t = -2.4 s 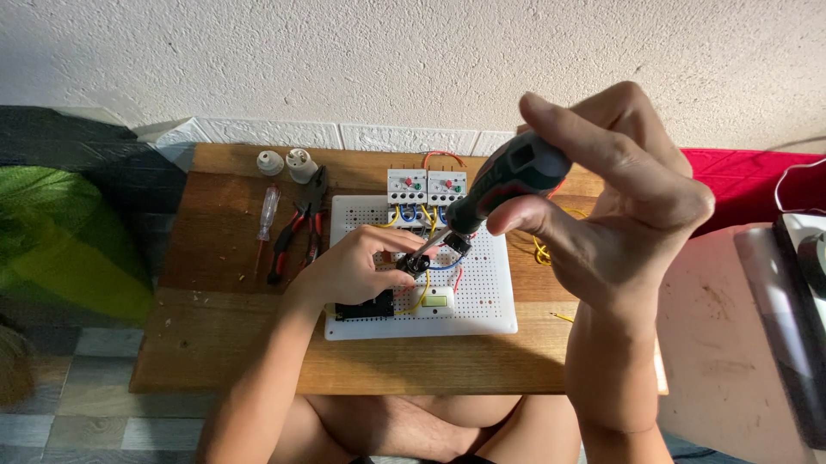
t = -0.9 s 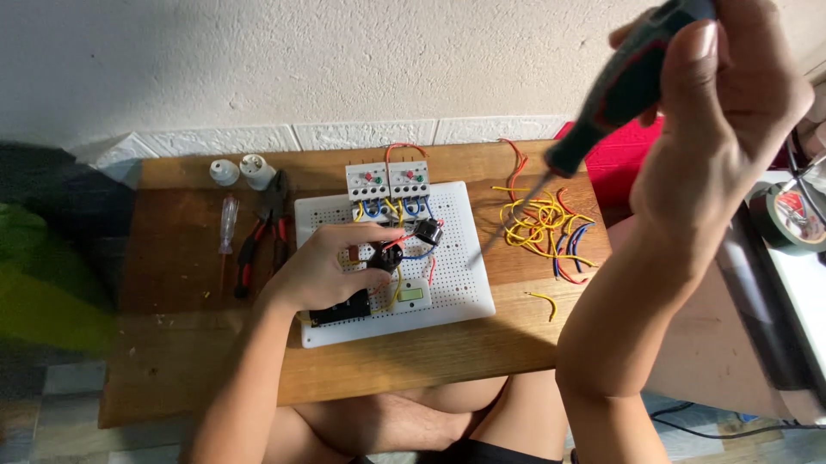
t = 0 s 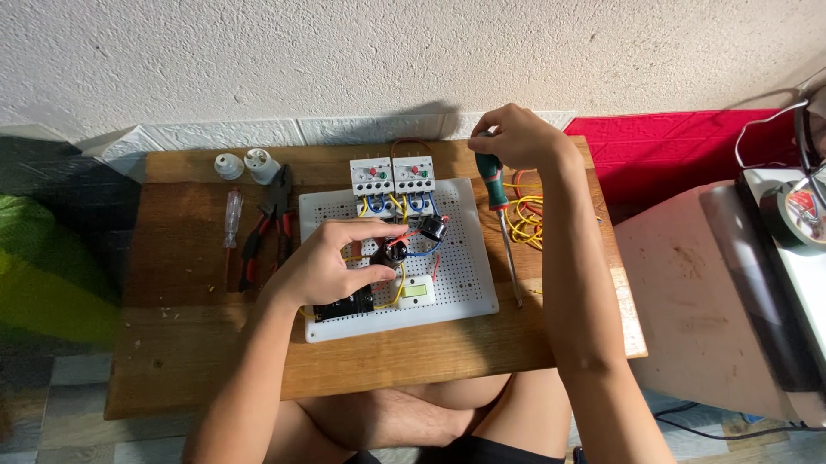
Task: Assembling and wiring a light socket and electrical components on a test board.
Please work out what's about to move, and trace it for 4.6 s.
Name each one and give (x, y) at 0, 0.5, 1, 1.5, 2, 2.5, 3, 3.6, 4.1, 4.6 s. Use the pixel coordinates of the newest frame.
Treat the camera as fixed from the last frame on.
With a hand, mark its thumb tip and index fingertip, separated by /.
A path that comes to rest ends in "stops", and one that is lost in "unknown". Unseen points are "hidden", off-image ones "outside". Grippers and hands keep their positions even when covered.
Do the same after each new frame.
black light socket body: (390, 254) (388, 253) (375, 252) (372, 239) (368, 247) (363, 240) (360, 235) (354, 235) (357, 234) (362, 233)
black light socket cap: (432, 228) (432, 228) (432, 228) (422, 228) (407, 238) (399, 237) (390, 239) stops
left hand: (392, 273)/(410, 230) (391, 273)/(410, 231) (377, 260)/(404, 225) (374, 245)/(399, 223) (399, 247)/(395, 239) (387, 249)/(387, 212) (362, 242)/(379, 187) (369, 238)/(366, 192) (363, 236)/(370, 189) (375, 241)/(370, 202)
right hand: (476, 144)/(473, 141) (473, 158)/(475, 153) (467, 179)/(461, 174) (419, 242)/(404, 214) (402, 254)/(393, 222) (395, 259)/(391, 224) (378, 261)/(375, 226) (382, 254)/(380, 221) (378, 260)/(379, 219) (382, 253)/(381, 217)

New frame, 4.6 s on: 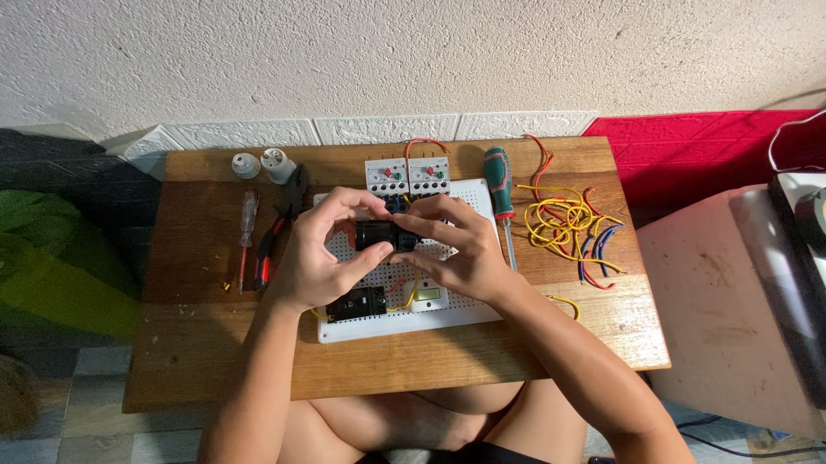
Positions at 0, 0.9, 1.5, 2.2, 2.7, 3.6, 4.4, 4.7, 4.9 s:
left hand: (387, 243)/(383, 204) (394, 246)/(387, 224) (396, 243)/(389, 221) stops
right hand: (394, 256)/(394, 220) (400, 246)/(401, 225) (397, 253)/(403, 221) (399, 254)/(402, 215) (393, 275)/(399, 208) (401, 254)/(403, 214) (400, 255)/(400, 211) (409, 242)/(400, 211) (397, 261)/(397, 213)

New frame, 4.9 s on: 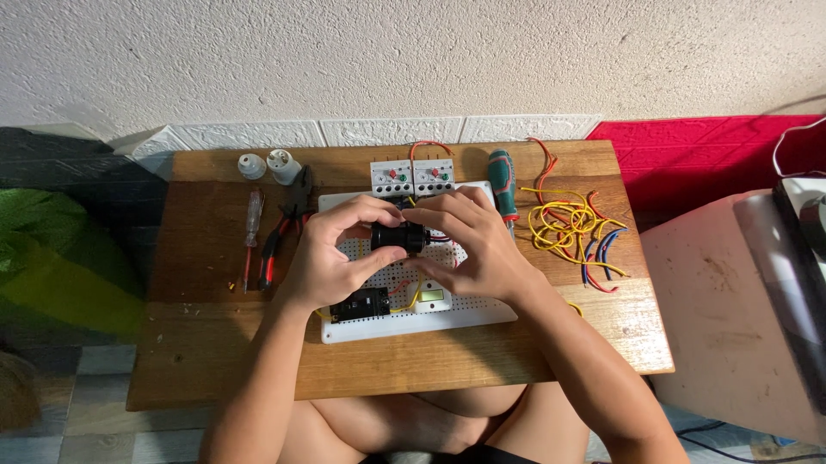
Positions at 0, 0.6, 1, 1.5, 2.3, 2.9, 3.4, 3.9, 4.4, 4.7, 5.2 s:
right hand: (402, 262)/(402, 214) (406, 253)/(406, 216) (408, 258)/(410, 211) (410, 255)/(409, 209) (409, 254)/(408, 208) (409, 251)/(407, 207) (409, 253)/(409, 207) (409, 252)/(407, 203) (410, 256)/(408, 205) (411, 253)/(409, 208) (416, 246)/(412, 209)

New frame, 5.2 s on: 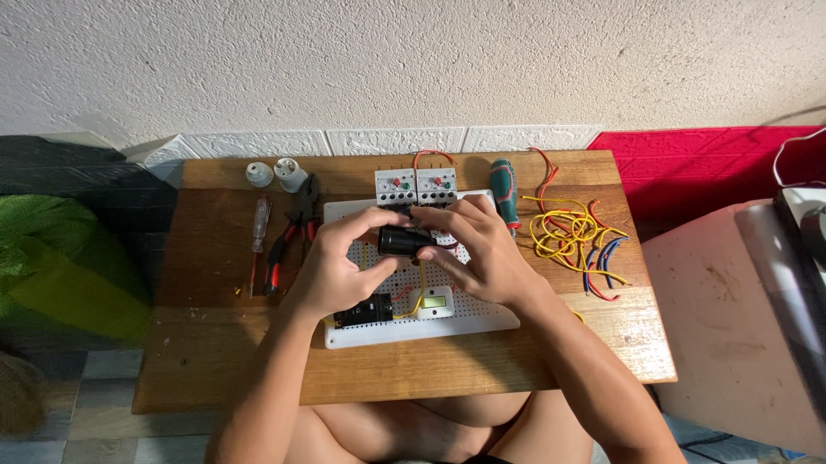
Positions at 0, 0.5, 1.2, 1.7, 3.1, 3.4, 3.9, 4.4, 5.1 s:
green-handled screwdriver: (510, 217) (510, 217) (510, 217) (510, 217) (475, 244) (411, 296) (404, 299) (396, 293) (381, 295)
black light socket body: (396, 241) (395, 251) (398, 267) (398, 277) (403, 285) stops
black light socket cap: (422, 244) (421, 251) (422, 263) (417, 268) (414, 274) stops
short red wire: (430, 151) (430, 151) (430, 151) (430, 151) (430, 151) (430, 151) (430, 151) (430, 153) (468, 167)
left hand: (401, 257)/(408, 222) (404, 266)/(413, 236) (421, 292)/(420, 247) (420, 284)/(416, 253) (390, 238)/(380, 186) (401, 247)/(438, 225) (421, 266)/(415, 217) (415, 253)/(392, 205) (404, 247)/(374, 204)
right hand: (419, 252)/(415, 216) (434, 238)/(427, 210) (479, 198)/(467, 179) (536, 178)/(534, 150) (471, 207)/(464, 175) (406, 268)/(413, 219) (473, 184)/(470, 172) (453, 190)/(447, 172) (481, 180)/(477, 171)

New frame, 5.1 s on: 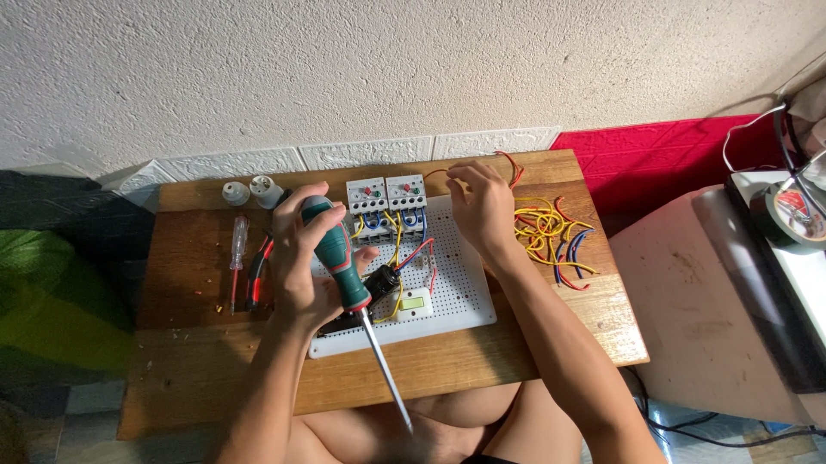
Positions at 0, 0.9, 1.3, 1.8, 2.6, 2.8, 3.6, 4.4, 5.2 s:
green-handled screwdriver: (354, 293) (343, 317) (353, 328) (356, 326) (362, 324) (354, 319) (342, 319) stops
short red wire: (439, 171) (424, 218) (392, 254) (391, 256) (393, 257) (387, 248) (370, 240) (369, 239) (374, 258)
left hand: (377, 248)/(344, 208) (378, 249)/(365, 246) (386, 262)/(381, 261) (380, 259)/(378, 261) (383, 256)/(381, 263) (375, 250)/(373, 253) (365, 244)/(357, 248) stops
right hand: (451, 183)/(447, 175) (430, 214)/(441, 177) (398, 254)/(403, 218) (393, 259)/(398, 215) (401, 257)/(401, 214) (404, 249)/(402, 212) (384, 258)/(379, 249) (389, 258)/(387, 256) (399, 260)/(396, 255)

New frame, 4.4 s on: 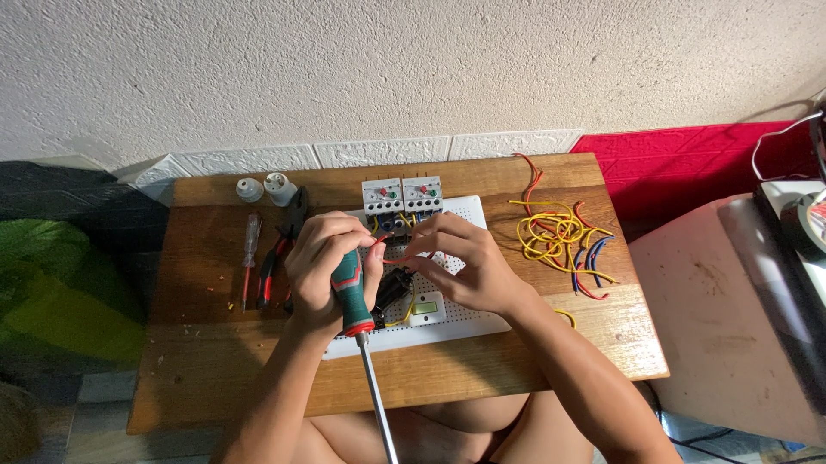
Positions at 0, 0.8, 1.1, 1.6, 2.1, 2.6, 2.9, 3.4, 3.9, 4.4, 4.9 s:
green-handled screwdriver: (357, 318) (360, 316) (360, 316) (361, 316) (369, 320) (375, 316) (368, 317) (373, 315) (371, 318) (370, 319) (244, 244)
short red wire: (386, 240) (390, 259) (390, 259) (391, 258) (403, 235) (408, 248) (406, 252) (406, 256) (408, 257) (415, 252) (506, 161)
left hand: (378, 240)/(372, 245) (381, 245)/(373, 249) (381, 245)/(373, 251) (382, 246)/(374, 251) (394, 258)/(398, 255) (401, 263)/(406, 248) (399, 257)/(400, 252) (400, 259)/(399, 245) (397, 255)/(397, 254) (400, 257)/(398, 260) (289, 249)/(272, 262)
right hand: (406, 260)/(404, 258) (416, 262)/(413, 256) (414, 262)/(411, 254) (414, 257)/(415, 252) (436, 220)/(448, 194) (428, 236)/(442, 192) (426, 242)/(438, 193) (428, 248)/(442, 196) (427, 247)/(442, 196) (412, 259)/(410, 255) (505, 171)/(496, 173)

